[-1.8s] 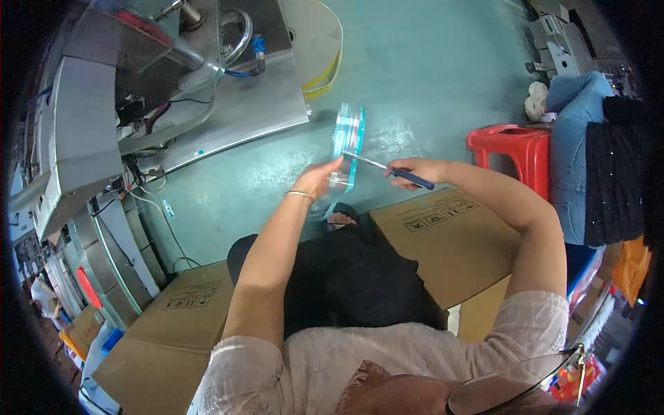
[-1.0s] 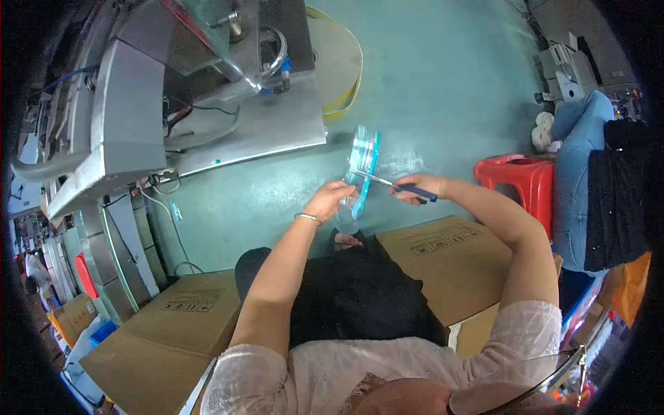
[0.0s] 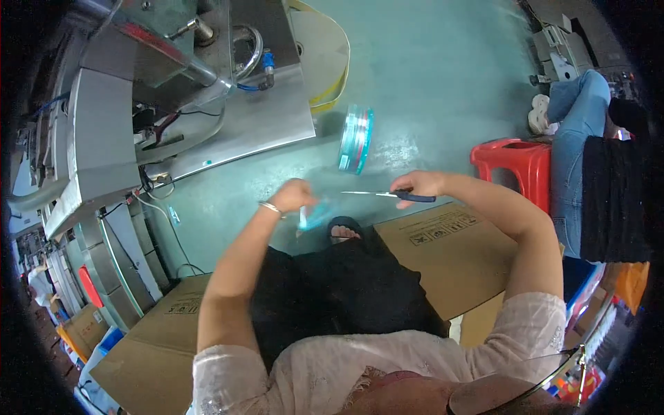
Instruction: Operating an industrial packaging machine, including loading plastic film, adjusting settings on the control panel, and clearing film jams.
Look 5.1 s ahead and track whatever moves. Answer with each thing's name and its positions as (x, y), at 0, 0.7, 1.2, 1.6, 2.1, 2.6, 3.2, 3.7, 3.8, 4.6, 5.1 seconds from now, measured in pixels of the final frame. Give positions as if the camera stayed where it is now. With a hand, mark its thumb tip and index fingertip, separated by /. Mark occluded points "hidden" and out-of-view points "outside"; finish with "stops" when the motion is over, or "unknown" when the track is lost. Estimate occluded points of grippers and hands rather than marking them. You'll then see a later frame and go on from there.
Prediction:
dark-handled scissors: (394, 194) (377, 108) (343, 172) (329, 164) (275, 113) hidden hidden hidden hidden hidden hidden
large roll of teal-edged film: (356, 140) (362, 117) (328, 182) (299, 180) (298, 186) stops
short scrap of clear film: (312, 216) (306, 169) (292, 220) (287, 212) (282, 214) (273, 254) outside hidden hidden hidden hidden
orange and blue tape dispenser: hidden hidden hidden hidden hidden hidden hidden (546, 377) (546, 377) (546, 377) (540, 359)
left hand: (316, 199)/(306, 198) (303, 154)/(294, 155) (297, 181)/(300, 182) (301, 169)/(298, 179) (287, 171)/(273, 174) (245, 250)/(243, 234) outside unknown
right hand: (401, 205)/(394, 193) (363, 105)/(373, 100) (328, 183)/(341, 165) (316, 178)/(327, 157) (285, 131)/(281, 120) (265, 266)/(266, 239) outside outside outside outside (539, 356)/(542, 346)

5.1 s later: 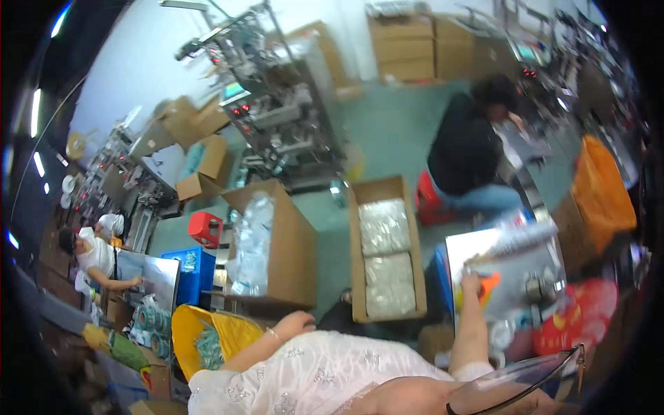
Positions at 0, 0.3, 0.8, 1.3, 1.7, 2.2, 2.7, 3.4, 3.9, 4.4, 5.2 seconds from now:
orange and blue tape dispenser: (479, 288) (482, 310) (403, 286) (427, 298) (442, 302) (448, 295) (458, 285) (482, 302) (394, 235) hidden hidden
piece of clear adhesive tape: hidden hidden hidden hidden hidden (442, 220) (402, 210) (353, 198) (291, 170) (263, 41) hidden
left hand: (315, 329)/(315, 321) (308, 298)/(310, 295) (400, 245)/(398, 261) (426, 263)/(419, 274) (443, 270)/(434, 280) (444, 211)/(437, 223) (460, 254)/(453, 249) (347, 187)/(355, 195) (286, 169)/(285, 168) (258, 42)/(254, 42) (266, 7)/outside
right hand: (465, 271)/(472, 271) (478, 292)/(481, 292) (417, 320)/(414, 321) (422, 343)/(433, 334) (424, 346)/(452, 319) (427, 346)/(455, 309) (438, 323)/(464, 296) (473, 302)/(490, 295) (298, 174)/(302, 163) (267, 44)/(271, 44) (284, 10)/(287, 7)

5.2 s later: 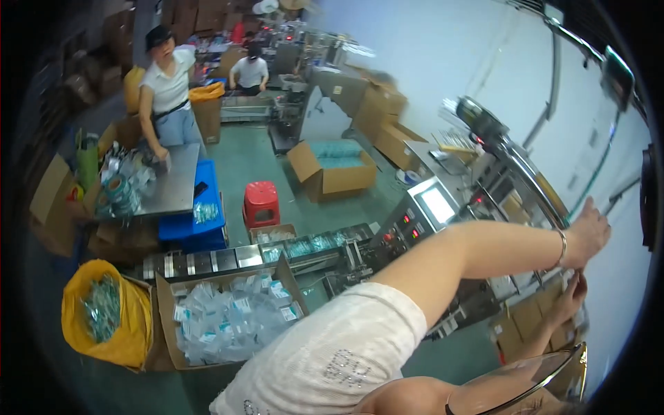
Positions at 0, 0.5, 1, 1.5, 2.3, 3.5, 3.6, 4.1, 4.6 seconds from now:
dark-handled scissors: hidden hidden hidden (379, 349) (382, 355) (608, 182) (608, 182) (605, 176) (565, 349)
long strip of teal-edged film: (588, 176) (588, 176) (588, 176) (588, 176) (588, 176) (573, 171) (573, 172) (565, 180) (544, 225)
left hand: (586, 258)/(603, 230) (394, 267)/(398, 254) (318, 380)/(318, 372) (291, 405)/(290, 400) (328, 357)/(326, 356) (577, 161)/(583, 170) (576, 161)/(582, 170) (570, 174)/(576, 185) (457, 265)/(473, 264)
right hand: (578, 276)/(581, 272) (476, 341)/(479, 341) (357, 369)/(358, 368) (378, 355)/(383, 351) (373, 356)/(380, 347) (610, 202)/(610, 179) (611, 203)/(610, 182) (604, 196)/(603, 177) (546, 359)/(566, 347)

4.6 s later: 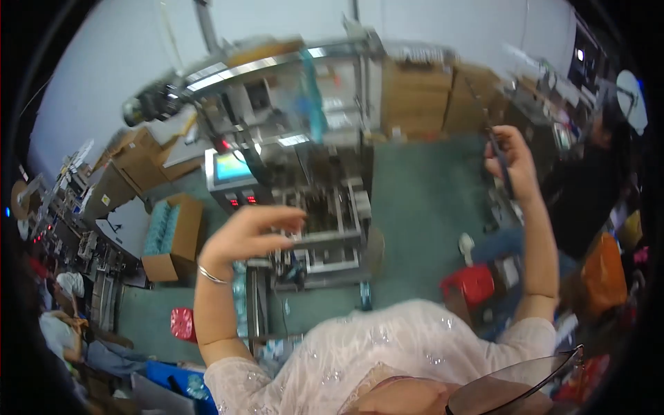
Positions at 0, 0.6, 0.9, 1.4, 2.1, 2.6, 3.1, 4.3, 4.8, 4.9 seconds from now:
dark-handled scissors: (493, 140) (366, 115) (343, 123) (355, 125) hidden hidden hidden hidden hidden hidden
metal spindle with white flange: hidden hidden hidden hidden hidden hidden hidden (352, 294) (346, 307) (339, 304)
small nearly empty film roll: hidden hidden hidden hidden hidden hidden hidden (385, 308) (375, 314) (370, 313)
white plastic cone flange: hidden hidden hidden hidden hidden hidden hidden (371, 300) (360, 312) (353, 310)
metal locking collar with black lever: hidden hidden hidden hidden hidden hidden hidden (354, 297) (332, 311) hidden
left hand: (289, 243)/(300, 214) (290, 301)/(287, 291) (298, 306)/(294, 298) (313, 285)/(311, 279) (379, 346)/(372, 340) (210, 272)/(205, 260) unknown
right hand: (484, 163)/(489, 129) (374, 121)/(368, 115) (349, 119)/(348, 118) (365, 128)/(375, 122) (411, 295)/(414, 293) (443, 161)/(441, 161) unknown

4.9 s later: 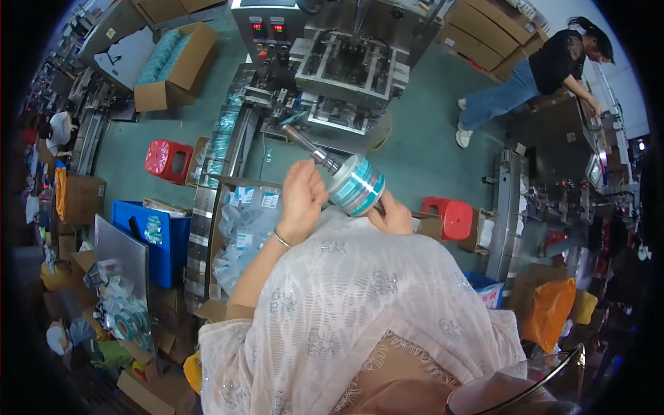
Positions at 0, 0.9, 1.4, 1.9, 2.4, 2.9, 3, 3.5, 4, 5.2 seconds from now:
large roll of teal-edged film: (353, 170) (353, 170) (353, 170) (353, 170) (353, 170) (353, 170) (353, 170) (353, 170) (353, 170) (358, 184)
metal spindle with white flange: (330, 163) (404, 184) (427, 198) (437, 177) (397, 172) (426, 198) (416, 207) (388, 200) (380, 183) (364, 191)
small nearly empty film roll: (357, 186) (394, 182) (416, 194) (433, 175) (378, 164) (314, 170) (327, 176) (328, 153) (330, 134) (330, 134)
white plastic cone flange: (342, 174) (334, 186) (345, 194) (276, 159) (357, 187) (314, 192) (322, 196) (327, 182) (329, 174) (347, 187)
metal locking collar with black lever: hidden hidden hidden hidden hidden hidden hidden hidden (326, 165) (342, 190)
left hand: (316, 170)/(311, 163) (319, 178)/(322, 162) (344, 193)/(353, 172) (277, 150)/(287, 134) (352, 171)/(369, 164) (320, 180)/(318, 175) (330, 187)/(328, 183) (333, 170)/(328, 162) (334, 169)/(330, 165) (345, 180)/(344, 182)
right hand: (373, 211)/(381, 190) (439, 194)/(435, 168) (456, 213)/(455, 185) (456, 197)/(460, 171) (410, 185)/(414, 163) (434, 208)/(440, 201) (422, 215)/(428, 212) (389, 204)/(393, 205) (385, 187)/(386, 186) (369, 193)/(370, 192)

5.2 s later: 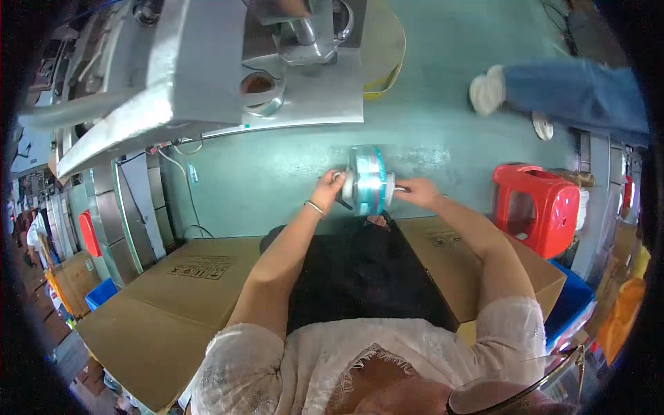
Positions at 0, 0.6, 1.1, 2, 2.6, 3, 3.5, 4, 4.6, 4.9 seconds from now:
metal spindle with white flange: (386, 188) (378, 191) (377, 188) (361, 176) (361, 172) (361, 174) (364, 177) (364, 177) (366, 179) (368, 185)
white plastic cone flange: (349, 186) (348, 184) (357, 176) (361, 176) (360, 173) (360, 175) (361, 177) (361, 177) (361, 180) (360, 185)
metal locking collar with black lever: (339, 194) hidden hidden (301, 166) (300, 158) (298, 151) (307, 166) (300, 171) (306, 182) (308, 189)
left hand: (341, 174)/(342, 174) (339, 182)/(342, 178) (352, 186)/(353, 178) (299, 159)/(302, 159) (294, 150)/(298, 149) (305, 144)/(300, 144) (300, 150)/(308, 154) (299, 152)/(308, 155) (318, 165)/(319, 170) (320, 182)/(320, 180)
right hand: (398, 194)/(398, 185) (388, 202)/(391, 183) (381, 196)/(393, 178) (386, 192)/(391, 188) stops

